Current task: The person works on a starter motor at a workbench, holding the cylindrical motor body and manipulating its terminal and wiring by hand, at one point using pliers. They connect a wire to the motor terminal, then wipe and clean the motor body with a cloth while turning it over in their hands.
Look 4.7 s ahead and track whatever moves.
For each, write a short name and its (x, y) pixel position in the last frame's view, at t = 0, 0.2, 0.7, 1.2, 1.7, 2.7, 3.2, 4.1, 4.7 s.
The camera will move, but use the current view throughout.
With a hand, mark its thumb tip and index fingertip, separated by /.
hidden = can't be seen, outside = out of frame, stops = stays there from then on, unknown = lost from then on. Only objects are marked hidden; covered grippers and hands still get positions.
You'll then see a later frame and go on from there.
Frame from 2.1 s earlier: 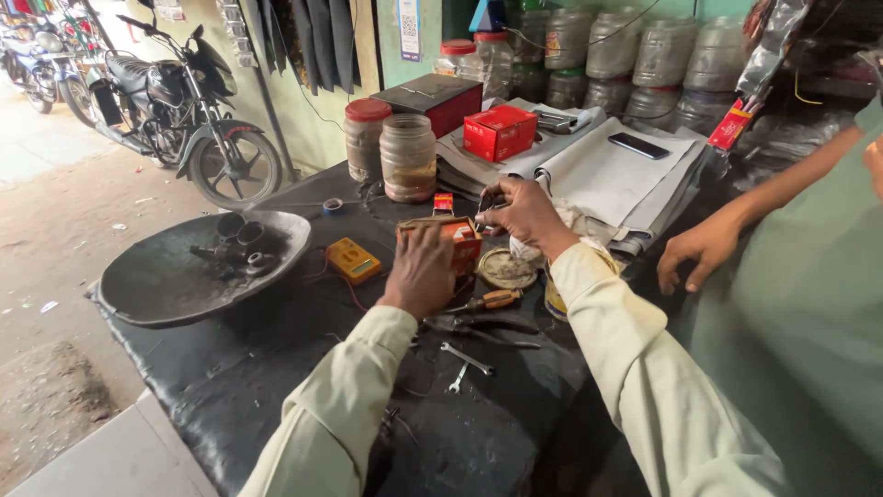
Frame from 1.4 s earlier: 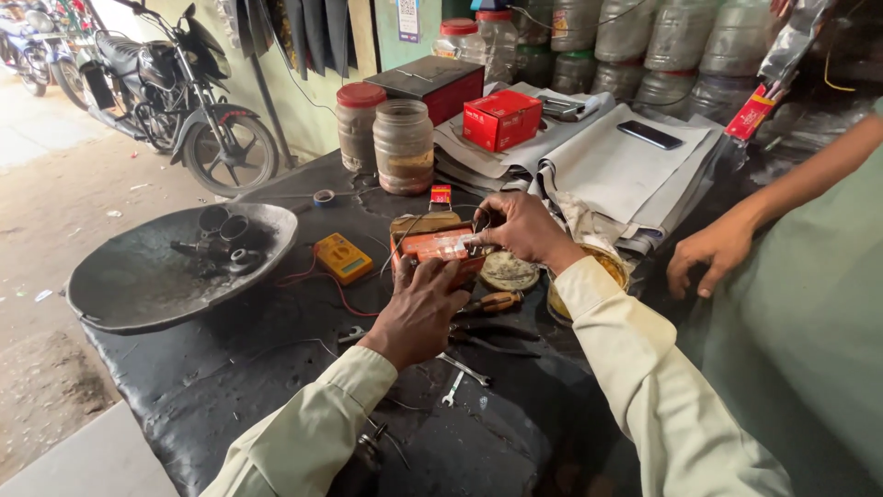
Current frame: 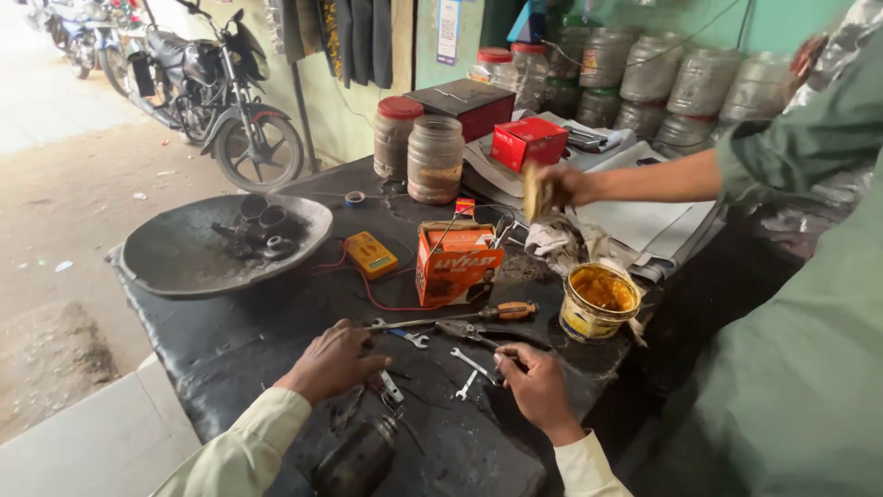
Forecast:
thin pale purple wire lead: (433, 250) (433, 250) (433, 250) (346, 342) (320, 287) (412, 159) (425, 191) (389, 307) hidden
thin grey wire lead: hidden hidden hidden hidden (506, 302) (498, 268) (492, 261) (507, 265) (492, 294)
left hand: (384, 360)/(365, 345) (379, 369)/(364, 348) (355, 314)/(351, 310) (342, 347)/(299, 386) (376, 323)/(375, 325) (438, 216)/(440, 200) (447, 228)/(439, 210) (370, 345)/(375, 336) (387, 403)/(387, 398)
right hand: (496, 359)/(495, 353) (498, 356)/(496, 352) (492, 356)/(493, 354) (509, 351)/(506, 351) (507, 342)/(505, 339) (506, 327)/(505, 323) (507, 326)/(506, 322) (451, 296)/(452, 301) (481, 365)/(472, 377)

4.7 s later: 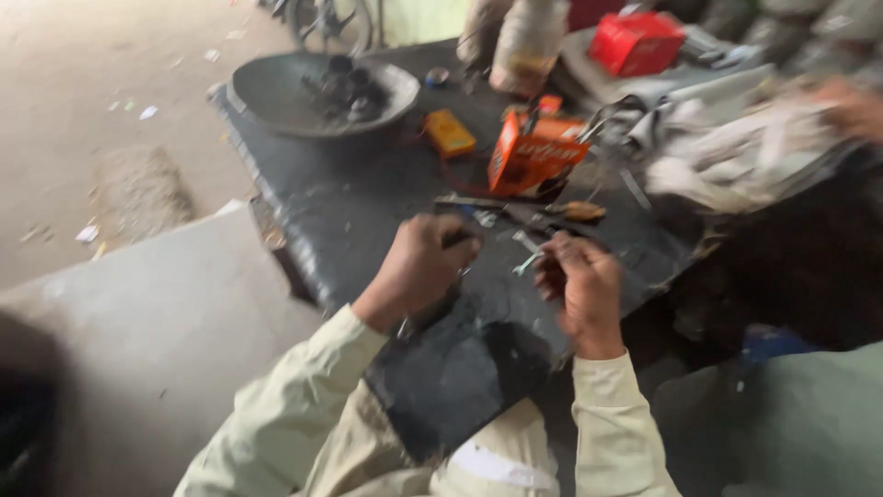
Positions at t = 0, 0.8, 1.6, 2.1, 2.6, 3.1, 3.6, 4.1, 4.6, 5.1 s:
cylindrical metal starter motor: (439, 297) (437, 293) (468, 275) (465, 272) (478, 274) (472, 284) (464, 278) (465, 273) (453, 272) (460, 274)
thin grey wire lead: (587, 174) (558, 212) (564, 206) (568, 208) (585, 212) (590, 214) (585, 214) (581, 211) (573, 206) (586, 206)
left hand: (477, 247)/(475, 246) (415, 316)/(388, 262) (454, 303)/(447, 264) (453, 286)/(451, 274) (463, 320)/(469, 286) (466, 294)/(470, 284) (459, 301)/(452, 286) (460, 283)/(443, 278) (446, 282)/(416, 256) (463, 303)/(433, 263)
right hand: (562, 238)/(549, 249) (472, 290)/(469, 285) (476, 287)/(472, 276) (468, 282)/(470, 276) (471, 305)/(478, 284) (474, 300)/(478, 292) (482, 303)/(478, 290) (473, 310)/(471, 293) (491, 313)/(494, 302) (498, 288)/(479, 289)

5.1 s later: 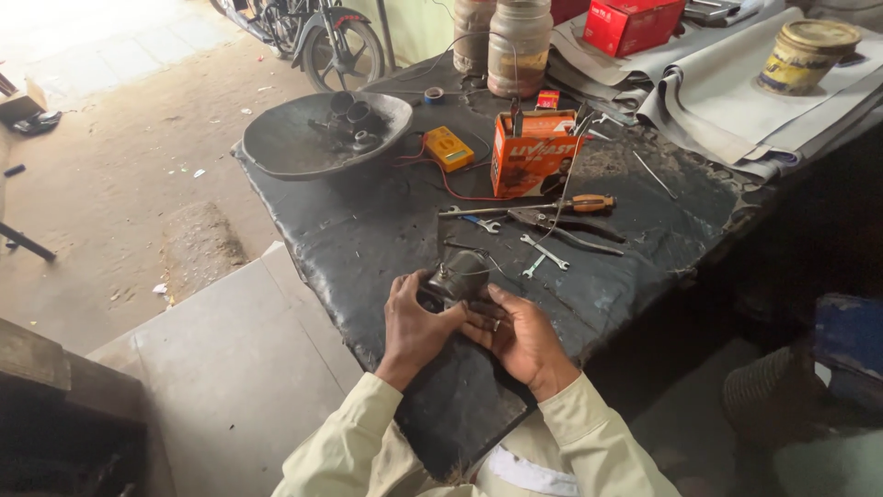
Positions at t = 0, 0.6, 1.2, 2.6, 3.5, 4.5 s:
cylindrical metal starter motor: (461, 279) (517, 245) (527, 246) (552, 242) stops
thin pale purple wire lead: (508, 55) (438, 117) (478, 49) (456, 142) (483, 158) (490, 155)
thin grey wire lead: (564, 193) (621, 162) stops
left hand: (461, 307)/(429, 272) (407, 141)/(421, 161) (416, 33)/(421, 22) (470, 206)/(480, 201) (492, 238)/(498, 231) (497, 245)/(501, 235)
right hand: (496, 287)/(478, 291) (546, 243)/(525, 236) (560, 244)/(535, 235) (586, 247)/(563, 234) stops

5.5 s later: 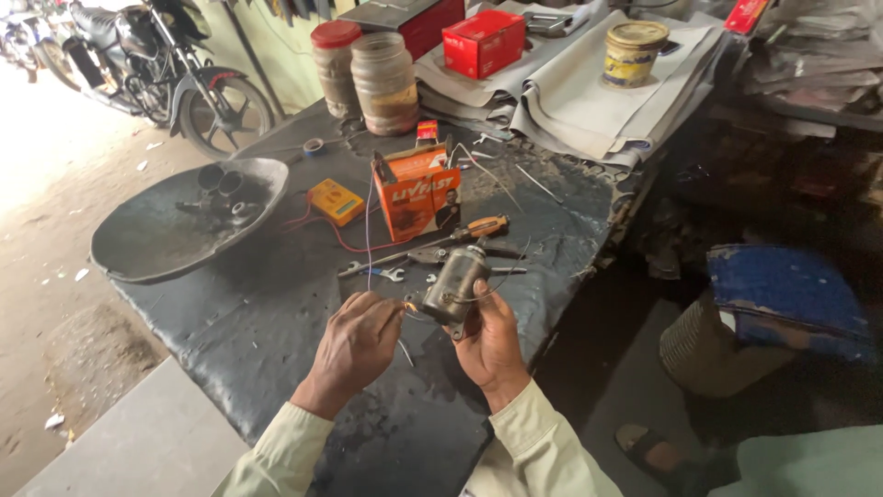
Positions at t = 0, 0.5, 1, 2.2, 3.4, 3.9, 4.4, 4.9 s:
thin pale purple wire lead: (368, 232) (368, 228) (369, 238) (371, 234) (346, 227) (333, 224) stops
thin grey wire lead: (508, 191) (508, 191) (508, 191) (508, 191) (508, 191) (508, 191) (511, 210) (475, 221)
left hand: (402, 315)/(403, 305) (399, 315)/(401, 306) (398, 320)/(400, 309) (397, 318)/(398, 310) (351, 308)/(367, 291) (375, 299)/(375, 288) (449, 317)/(446, 312) (393, 261)/(388, 242)

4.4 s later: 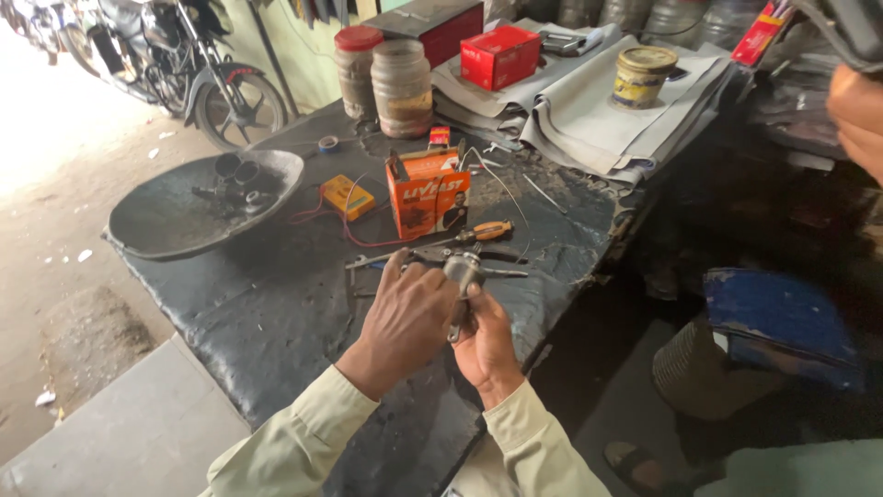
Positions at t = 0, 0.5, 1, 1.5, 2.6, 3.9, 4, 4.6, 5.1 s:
cylindrical metal starter motor: (459, 280) (456, 291) (448, 313) (416, 346) (412, 360) (375, 388) (386, 389) (371, 390) (386, 411)
dirty off-white cloth rag: hidden hidden hidden hidden (610, 270) (441, 410) (459, 406) (328, 365) (440, 425)
thin grey wire lead: (516, 207) (481, 215) (491, 204) stops
left hand: (452, 307)/(448, 302) (401, 249)/(397, 232) (427, 255)/(427, 241) (413, 330)/(413, 336) (398, 314)/(399, 315) (395, 411)/(360, 331) (405, 415)/(357, 329) (340, 357)/(370, 337) (365, 359)/(382, 342)
right hand: (476, 288)/(464, 286) (481, 285)/(461, 277) (461, 296)/(447, 292) (399, 377)/(416, 304) (392, 388)/(415, 300) (403, 340)/(398, 338) (399, 328)/(397, 325) (356, 379)/(350, 347) (372, 356)/(351, 340)

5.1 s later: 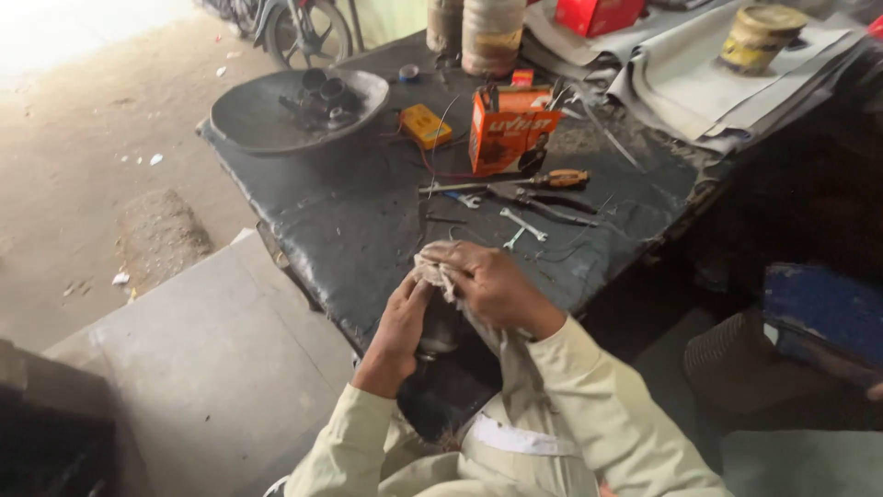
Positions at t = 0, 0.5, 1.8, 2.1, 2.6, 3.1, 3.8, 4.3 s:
cylindrical metal starter motor: (439, 326) (414, 296) (430, 277) (418, 274) (396, 276) (407, 283) (408, 286) (396, 274)
dirty off-white cloth rag: (499, 338) (442, 293) (468, 330) (487, 260) (521, 315) (483, 258) (483, 258) (490, 284)
left hand: (428, 275)/(444, 265) (387, 257)/(423, 253) (397, 268)/(411, 261) (390, 263)/(400, 259) (367, 255)/(376, 254) (378, 255)/(387, 259) (380, 253)/(390, 260) (363, 249)/(386, 254)
right hand: (441, 269)/(424, 252) (423, 327)/(437, 282) (465, 273)/(464, 261) (477, 267)/(490, 220) (528, 230)/(521, 239) (455, 281)/(461, 270) (456, 282)/(455, 289) (470, 265)/(468, 241)

